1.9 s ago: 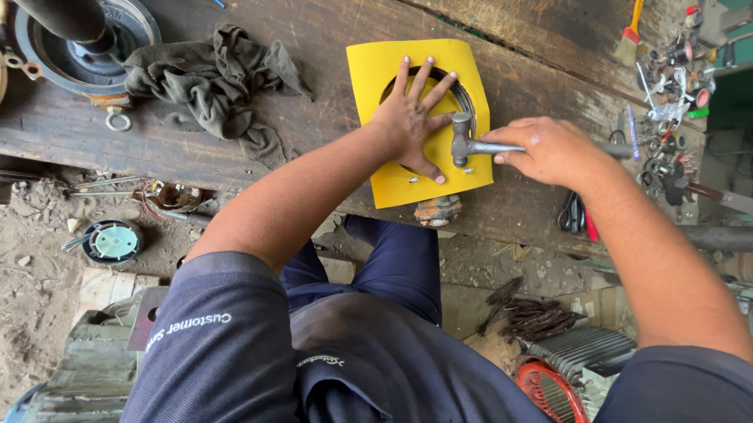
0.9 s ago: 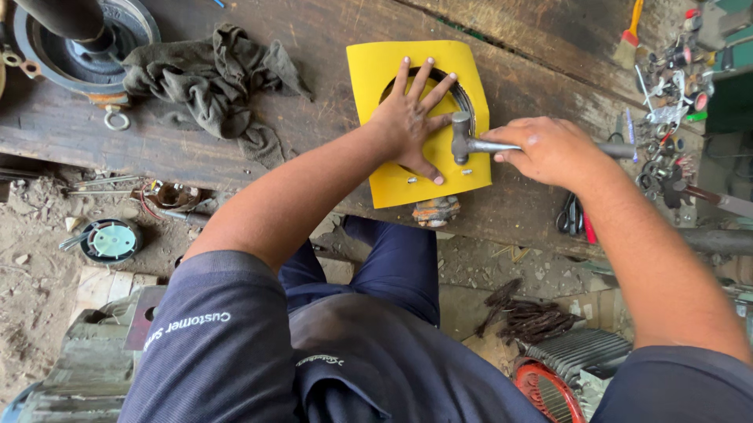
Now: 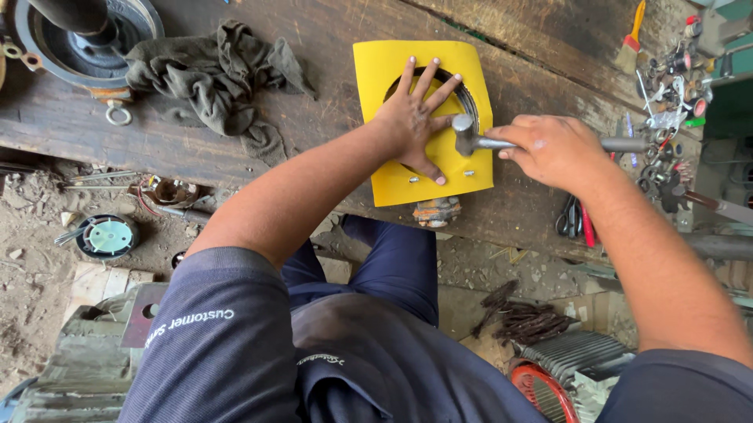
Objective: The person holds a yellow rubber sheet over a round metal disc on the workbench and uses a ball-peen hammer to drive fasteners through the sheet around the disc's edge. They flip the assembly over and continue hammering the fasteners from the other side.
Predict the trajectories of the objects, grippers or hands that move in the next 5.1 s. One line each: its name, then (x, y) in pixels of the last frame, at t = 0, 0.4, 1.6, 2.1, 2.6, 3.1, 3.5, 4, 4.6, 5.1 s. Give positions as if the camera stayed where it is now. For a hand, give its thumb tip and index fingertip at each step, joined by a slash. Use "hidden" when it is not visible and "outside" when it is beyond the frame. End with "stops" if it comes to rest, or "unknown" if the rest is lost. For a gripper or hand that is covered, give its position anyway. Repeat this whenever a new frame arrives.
ball-peen hammer: (500, 142) (501, 141) (504, 148) (506, 138) (525, 167) (511, 164) (518, 181) stops
right hand: (503, 155)/(490, 135) (500, 157)/(492, 137) (505, 156)/(493, 137) (504, 151)/(492, 131) (516, 172)/(532, 153) (499, 154)/(515, 141) (392, 127)/(443, 68) (380, 118)/(449, 62) (379, 115)/(455, 68) (393, 121)/(456, 75)

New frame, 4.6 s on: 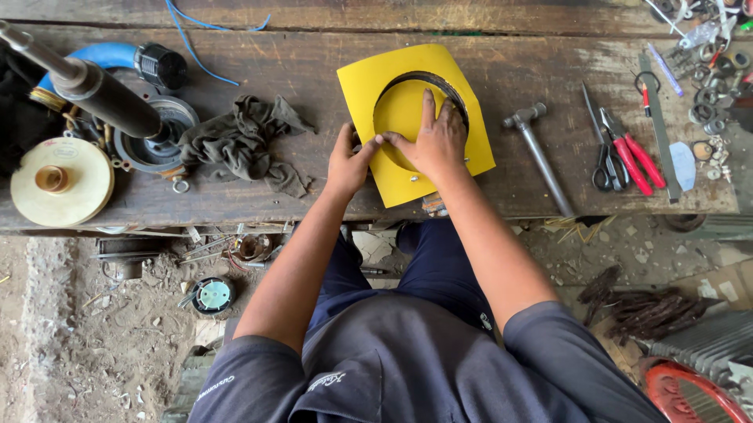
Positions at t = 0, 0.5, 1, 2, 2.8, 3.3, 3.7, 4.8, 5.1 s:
square yellow rubber sheet: (415, 123) (415, 122) (418, 119) (435, 115) (427, 117) (425, 116) (429, 116) stops
round yellow rubber cutout: (413, 125) (413, 124) (419, 118) (452, 109) (441, 106) (433, 108) (434, 107) (436, 105) (430, 103)
round rusty metal pump housing: (419, 130) (420, 129) (424, 124) (438, 124) (429, 128) (435, 122) (437, 122) (439, 114) (433, 116)
left hand: (384, 130)/(370, 115) (381, 127)/(369, 118) (324, 74)/(402, 94) (388, 83)/(417, 94) (381, 98)/(407, 100) (389, 93)/(419, 101) (393, 87)/(422, 107) (399, 78)/(428, 85) (389, 88)/(406, 95)
right hand: (373, 129)/(426, 68) (385, 130)/(429, 73) (403, 130)/(429, 87) (453, 106)/(465, 82) (415, 137)/(450, 73) (409, 126)/(449, 66) (405, 118)/(456, 61) (408, 110)/(453, 73) (395, 119)/(448, 70)

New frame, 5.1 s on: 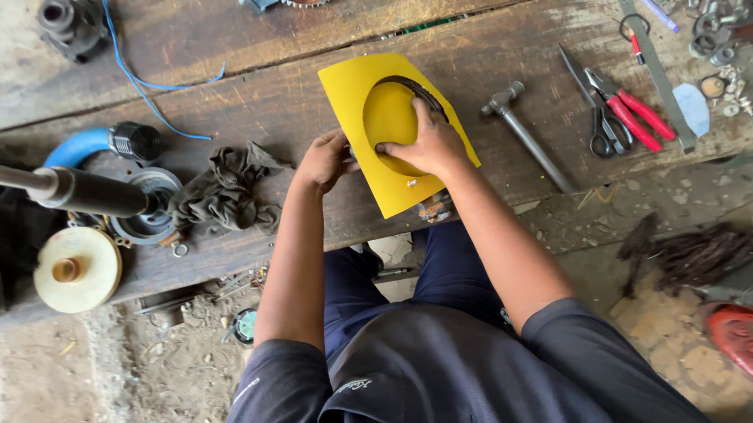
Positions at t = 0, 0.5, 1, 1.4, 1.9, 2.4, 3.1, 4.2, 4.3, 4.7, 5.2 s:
square yellow rubber sheet: (398, 129) (397, 129) (394, 128) (389, 123) (384, 129) (382, 130) (382, 134) (361, 176) (362, 175) (363, 178) (368, 183)
round yellow rubber cutout: (395, 123) (402, 126) (402, 127) (398, 132) (388, 139) (397, 137) (582, 42) (570, 63) stops
round rusty metal pump housing: (404, 134) (399, 132) (399, 130) (395, 131) (388, 136) (388, 136) (383, 134) (363, 174) (364, 172) (366, 175) (367, 186)
left hand: (354, 116)/(374, 117) (342, 115)/(356, 120) (333, 104)/(355, 117) (371, 136)/(338, 115) (361, 145)/(341, 134) (362, 144)/(341, 131) (347, 133)/(333, 125) (350, 212)/(340, 202) (333, 212)/(317, 203) (322, 155)/(303, 121) (324, 175)/(310, 138)
right hand: (366, 146)/(410, 82) (363, 143)/(413, 67) (379, 97)/(423, 74) (395, 99)/(429, 80) (385, 111)/(408, 92) (404, 101)/(408, 76) (550, 62)/(593, 35) (415, 166)/(423, 149) (416, 165)/(423, 151) (416, 167)/(418, 143) (415, 183)/(423, 161)

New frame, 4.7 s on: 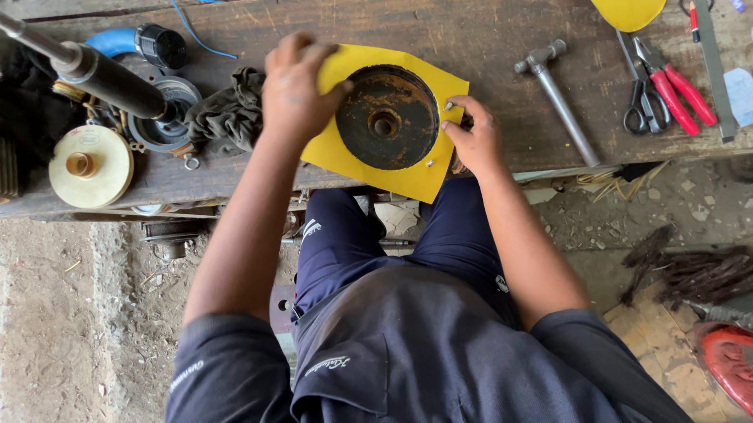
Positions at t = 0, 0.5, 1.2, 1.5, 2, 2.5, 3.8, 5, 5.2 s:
left hand: (345, 90)/(332, 48) (344, 111)/(336, 68) (344, 97)/(321, 51) (338, 111)/(317, 65) (337, 118)/(344, 86) (400, 165)/(364, 105) (406, 136)/(384, 69) (423, 165)/(394, 87) (419, 187)/(404, 92)
right hand: (439, 116)/(446, 91) (435, 134)/(448, 112) (430, 128)/(459, 96) (421, 100)/(449, 54) (425, 93)/(438, 74) (454, 128)/(444, 123) (410, 186)/(406, 162) (439, 177)/(426, 164) (438, 179)/(426, 162)

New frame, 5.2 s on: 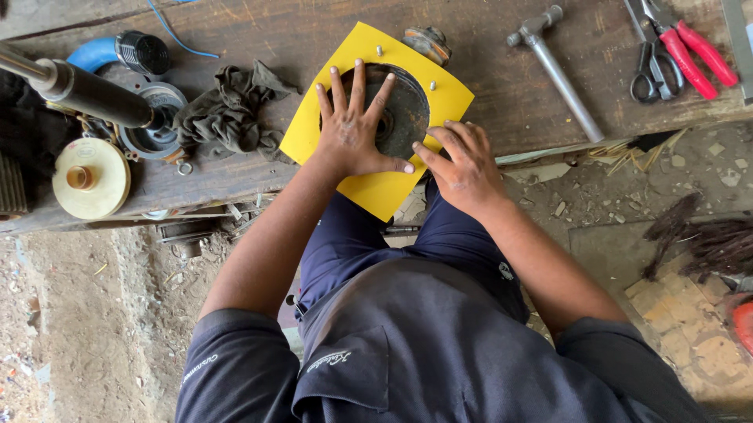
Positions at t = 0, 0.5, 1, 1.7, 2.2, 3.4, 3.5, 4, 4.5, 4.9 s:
ball-peen hammer: (555, 72) (555, 72) (555, 72) (555, 72) (518, 78) (453, 90) (451, 93) (440, 97) (435, 101) (433, 100)
square yellow rubber sheet: (376, 119) (378, 119) (370, 108) (365, 99) stops
round rusty metal pump housing: (378, 118) (377, 118) (369, 105) (364, 96) stops
left hand: (413, 174)/(390, 76) (418, 158)/(392, 81) (416, 140)/(379, 65) (415, 132)/(375, 65) (418, 134)/(378, 68) (424, 129)/(381, 66) (425, 127)/(381, 62) (420, 125)/(370, 67) (424, 128)/(406, 63) (422, 126)/(406, 65)
right hand: (431, 164)/(418, 147) (433, 161)/(419, 142) (432, 141)/(414, 119) (532, 84)/(569, 50) (513, 100)/(520, 82) (437, 102)/(450, 87) (433, 106)/(448, 96) (428, 112)/(436, 94) (426, 113)/(429, 91) (424, 112)/(429, 88)

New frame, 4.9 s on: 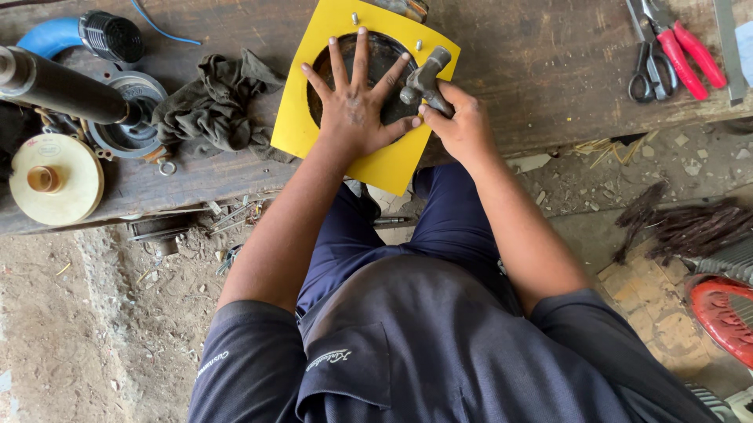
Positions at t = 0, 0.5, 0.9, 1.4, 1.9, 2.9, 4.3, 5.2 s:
ball-peen hammer: (435, 96) (435, 96) (433, 96) (432, 96) (431, 100) (429, 103) (431, 105) (468, 87)
left hand: (422, 122)/(405, 57) (422, 120)/(400, 54) (421, 129)/(397, 57) (421, 125)/(406, 55) (425, 132)/(417, 66) (416, 128)/(401, 47) (423, 132)/(421, 66) (432, 111)/(421, 52)
right hand: (423, 107)/(428, 82) (423, 106)/(427, 81) (422, 107)/(426, 81) (419, 107)/(427, 81) (420, 112)/(430, 84) (418, 114)/(425, 87) (420, 115)/(430, 87) (459, 94)/(471, 86)

